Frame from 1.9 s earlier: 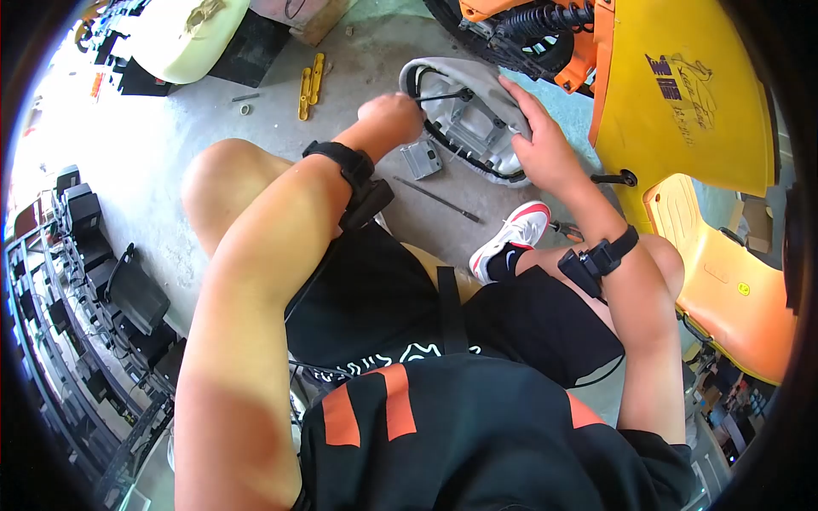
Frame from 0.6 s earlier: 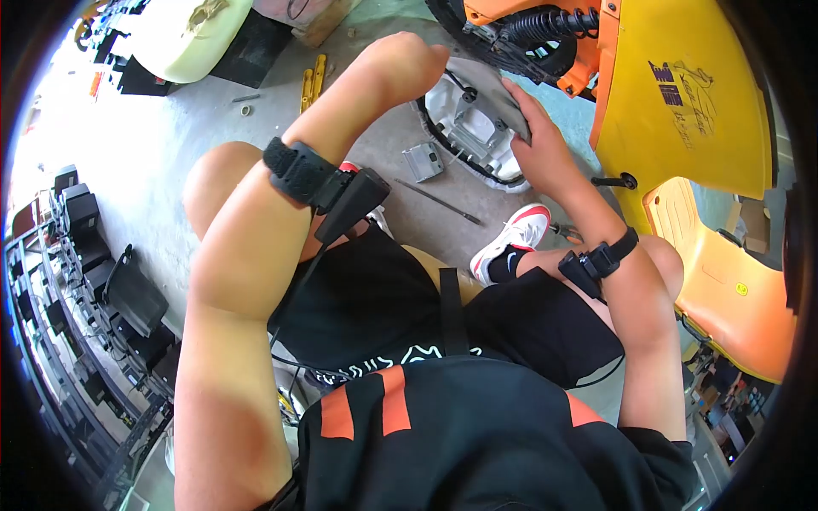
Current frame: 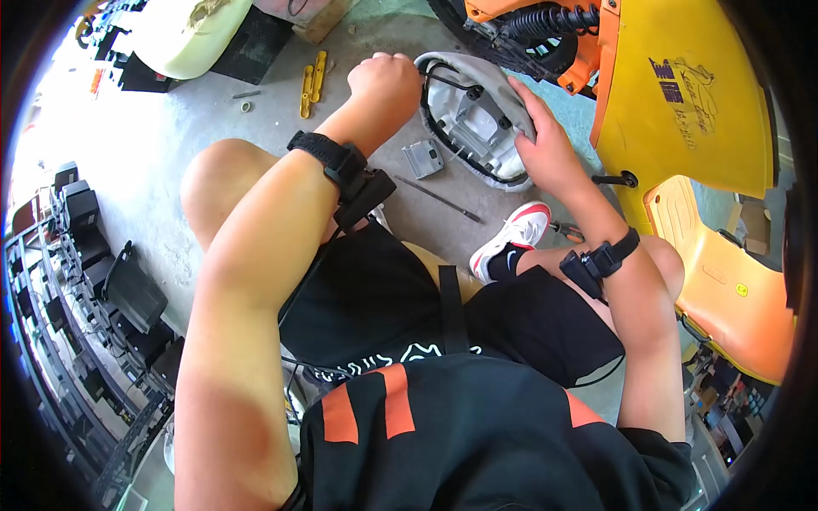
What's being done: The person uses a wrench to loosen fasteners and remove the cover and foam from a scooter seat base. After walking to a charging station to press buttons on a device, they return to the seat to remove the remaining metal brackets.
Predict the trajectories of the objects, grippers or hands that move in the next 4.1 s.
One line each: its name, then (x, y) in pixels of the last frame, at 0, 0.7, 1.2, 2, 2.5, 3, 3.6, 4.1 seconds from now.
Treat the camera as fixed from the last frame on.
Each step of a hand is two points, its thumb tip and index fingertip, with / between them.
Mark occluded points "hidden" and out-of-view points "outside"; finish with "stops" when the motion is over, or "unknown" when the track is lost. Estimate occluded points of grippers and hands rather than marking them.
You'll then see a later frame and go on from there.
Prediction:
grey scooter seat: (475, 117) (475, 115) (481, 115) (480, 116) (479, 116) (475, 114) (467, 99) (459, 95)
dark offset ring wrench: (432, 75) (447, 94) (459, 110) (455, 103) (450, 104) (457, 107) (492, 113) (485, 135)
left hand: (421, 80)/(393, 76) (499, 174)/(482, 193) (458, 123)/(439, 125) (442, 112)/(446, 112) (443, 116)/(441, 117) (455, 109)/(450, 122) (508, 124)/(505, 147) (490, 141)/(493, 153)

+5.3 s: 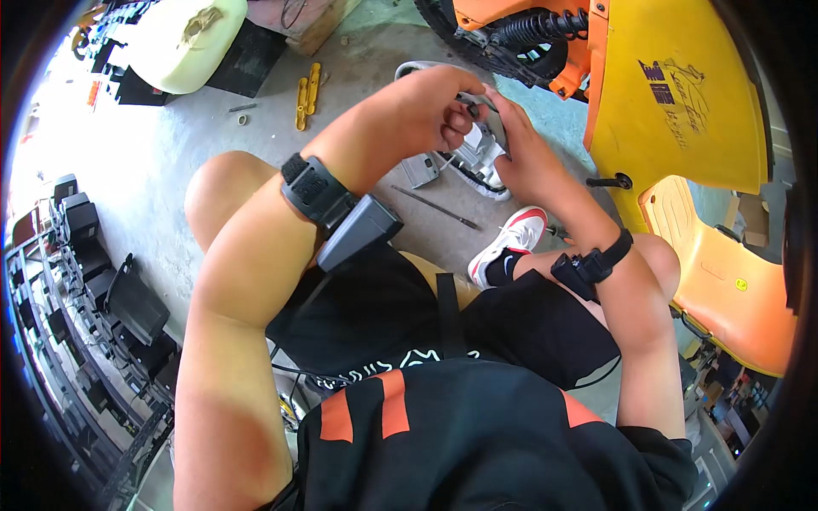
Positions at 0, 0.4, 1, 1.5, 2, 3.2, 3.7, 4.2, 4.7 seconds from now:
grey scooter seat: (476, 133) (459, 127) (462, 124) (467, 124) (460, 121) (465, 113) (467, 125) stops
dark offset ring wrench: (470, 107) (446, 90) (415, 75) (421, 106) (449, 133) (479, 133) (451, 100) (422, 71) (424, 101)
left hand: (481, 92)/(478, 101) (464, 77)/(458, 87) (388, 47)/(382, 44) (419, 120)/(396, 107) (468, 165)/(454, 157) (488, 171)/(479, 180) (457, 84)/(452, 91) (393, 66)/(393, 52) (408, 123)/(398, 103)
right hand: (508, 153)/(489, 89) (507, 141)/(483, 83) (520, 140)/(494, 85) (527, 145)/(504, 86) (523, 144)/(515, 87) (495, 144)/(514, 94) (505, 145)/(503, 93) (514, 142)/(507, 90) (521, 140)/(520, 91)

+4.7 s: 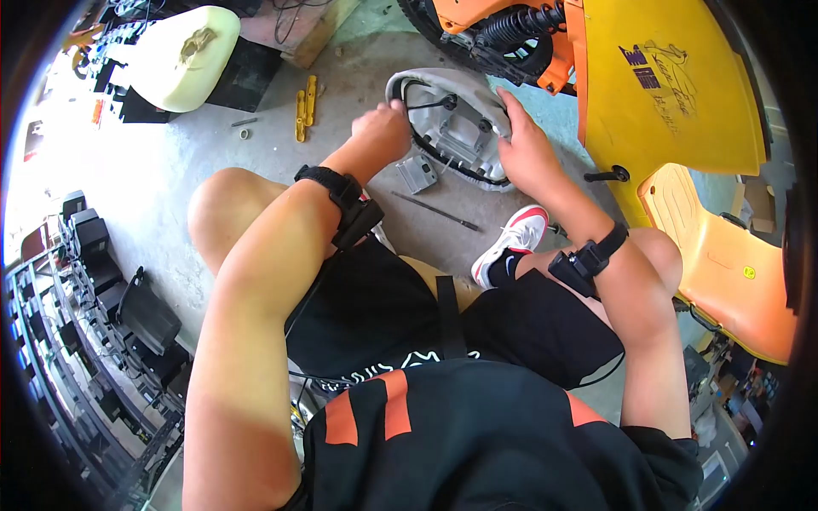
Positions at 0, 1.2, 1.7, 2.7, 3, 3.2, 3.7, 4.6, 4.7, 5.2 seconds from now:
grey scooter seat: (454, 126) (442, 102) (448, 127) (455, 114) (445, 109) (438, 95) (447, 125) (442, 122) (445, 120) (441, 113)
dark offset ring wrench: (414, 107) hidden (405, 78) (480, 135) (469, 133) (450, 117) (402, 82) (448, 146) (467, 144) (464, 134)
left hand: (400, 130)/(389, 111) (469, 148)/(459, 165) (380, 78)/(375, 64) (497, 162)/(491, 179) (475, 163)/(463, 181) (467, 128)/(456, 150) (379, 85)/(367, 81) (462, 183)/(453, 193) (490, 178)/(483, 193) (479, 162)/(468, 182)
right hand: (508, 139)/(504, 90) (487, 149)/(489, 100) (497, 139)/(493, 91) (508, 137)/(513, 92) (494, 138)/(501, 91) (489, 141)/(491, 91) (503, 139)/(500, 90) (499, 145)/(496, 95) (500, 141)/(500, 92) (491, 139)/(496, 92)

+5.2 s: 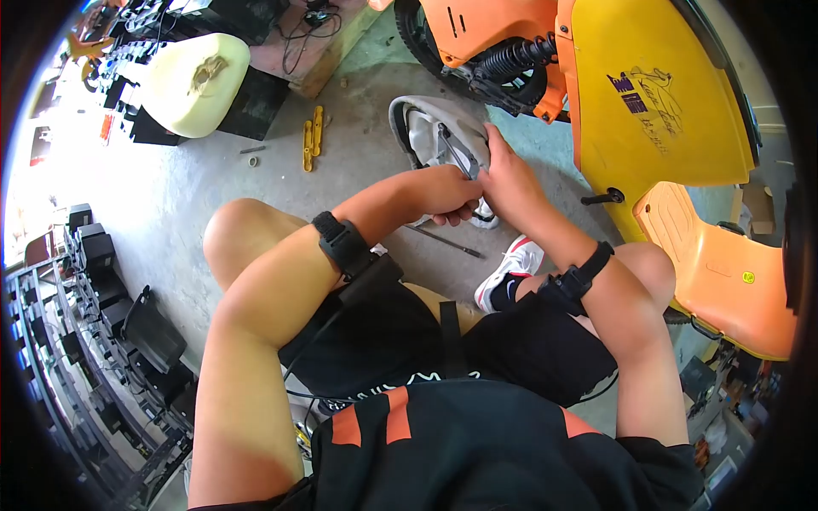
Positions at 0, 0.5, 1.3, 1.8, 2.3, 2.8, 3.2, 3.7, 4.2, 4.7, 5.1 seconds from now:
grey scooter seat: (442, 147) (446, 156) (450, 157) (445, 158) (445, 148) (452, 156) (453, 156) (455, 154) (453, 139) (468, 123) (471, 118)
dark offset ring wrench: (464, 167) (409, 111) (427, 157) (433, 169) (465, 170) (420, 128) (419, 157) (389, 170) (401, 183) (414, 176) (423, 174)
left hand: (478, 194)/(468, 213) (391, 97)/(390, 119) (443, 168)/(416, 169) (451, 195)/(436, 191) (491, 185)/(486, 196) (417, 128)/(405, 134) (407, 161)/(401, 164) (394, 182)/(370, 191) (412, 182)/(421, 186) (427, 179)/(422, 174) (435, 180)/(430, 173)
right hand: (489, 171)/(493, 126) (494, 171)/(493, 122) (502, 173)/(499, 127) (501, 173)/(495, 126) (498, 177)/(501, 128) (498, 170)/(501, 125) (503, 165)/(505, 125) (498, 161)/(499, 122) (490, 168)/(497, 123) (498, 169)/(506, 122) (497, 163)/(512, 120)

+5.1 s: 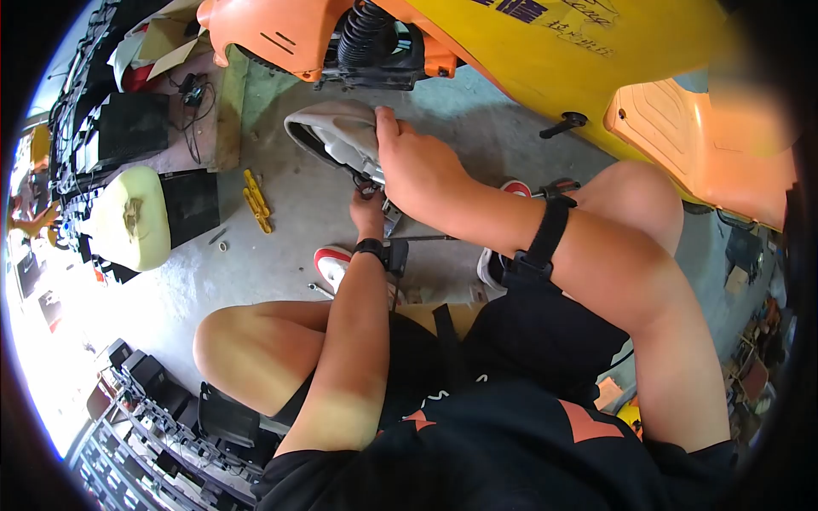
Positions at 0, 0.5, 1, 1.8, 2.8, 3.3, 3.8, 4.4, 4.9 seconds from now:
grey scooter seat: (343, 142) (350, 139) (348, 161) (362, 168) (350, 169) (365, 178) (367, 179) (364, 176) (350, 182)
dark offset ring wrench: (364, 187) (364, 183) (346, 201) (349, 181) (385, 169) (368, 156) (367, 167) (229, 186) (156, 272)
left hand: (378, 186)/(372, 181) (380, 183)/(372, 183) (356, 196)/(353, 199) (361, 187)/(381, 211) (396, 177)/(396, 182) (363, 165)/(367, 163) (368, 169)/(378, 184) (250, 178)/(259, 202) (163, 252)/(177, 245)
right hand: (398, 171)/(392, 111) (400, 176)/(400, 113) (404, 167)/(393, 119) (417, 154)/(404, 109) (401, 151)/(391, 103) (405, 157)/(390, 109) (412, 160)/(397, 111) (415, 157)/(401, 112) (399, 161)/(379, 116)

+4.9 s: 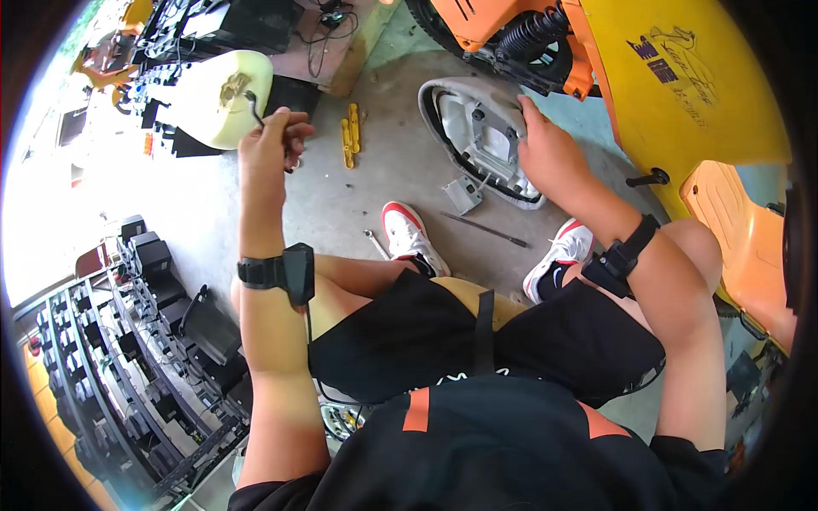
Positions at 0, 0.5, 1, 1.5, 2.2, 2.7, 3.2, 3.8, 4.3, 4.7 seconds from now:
grey scooter seat: (482, 139) (469, 126) (464, 109) (465, 121) (480, 129) (468, 142) stops
dark offset ring wrench: (263, 126) (326, 189) (353, 195) (286, 91) (452, 151) (471, 127) (471, 107) (476, 114) (477, 125) (505, 147)
left hand: (285, 111)/(298, 115) (338, 194)/(334, 197) (363, 192)/(354, 198) (278, 85)/(276, 86) (458, 150)/(472, 150) (458, 136)/(464, 132) (456, 122)/(459, 117) (456, 125)/(457, 117) (469, 139)/(463, 132) (506, 151)/(506, 166)
right hand: (530, 140)/(527, 100) (522, 145)/(516, 102) (513, 141)/(508, 96) (512, 123)/(498, 82) (519, 123)/(512, 85) (509, 124)/(500, 84) (519, 125)/(510, 86) (515, 130)/(513, 93) (514, 136)/(516, 108) (519, 136)/(523, 110)

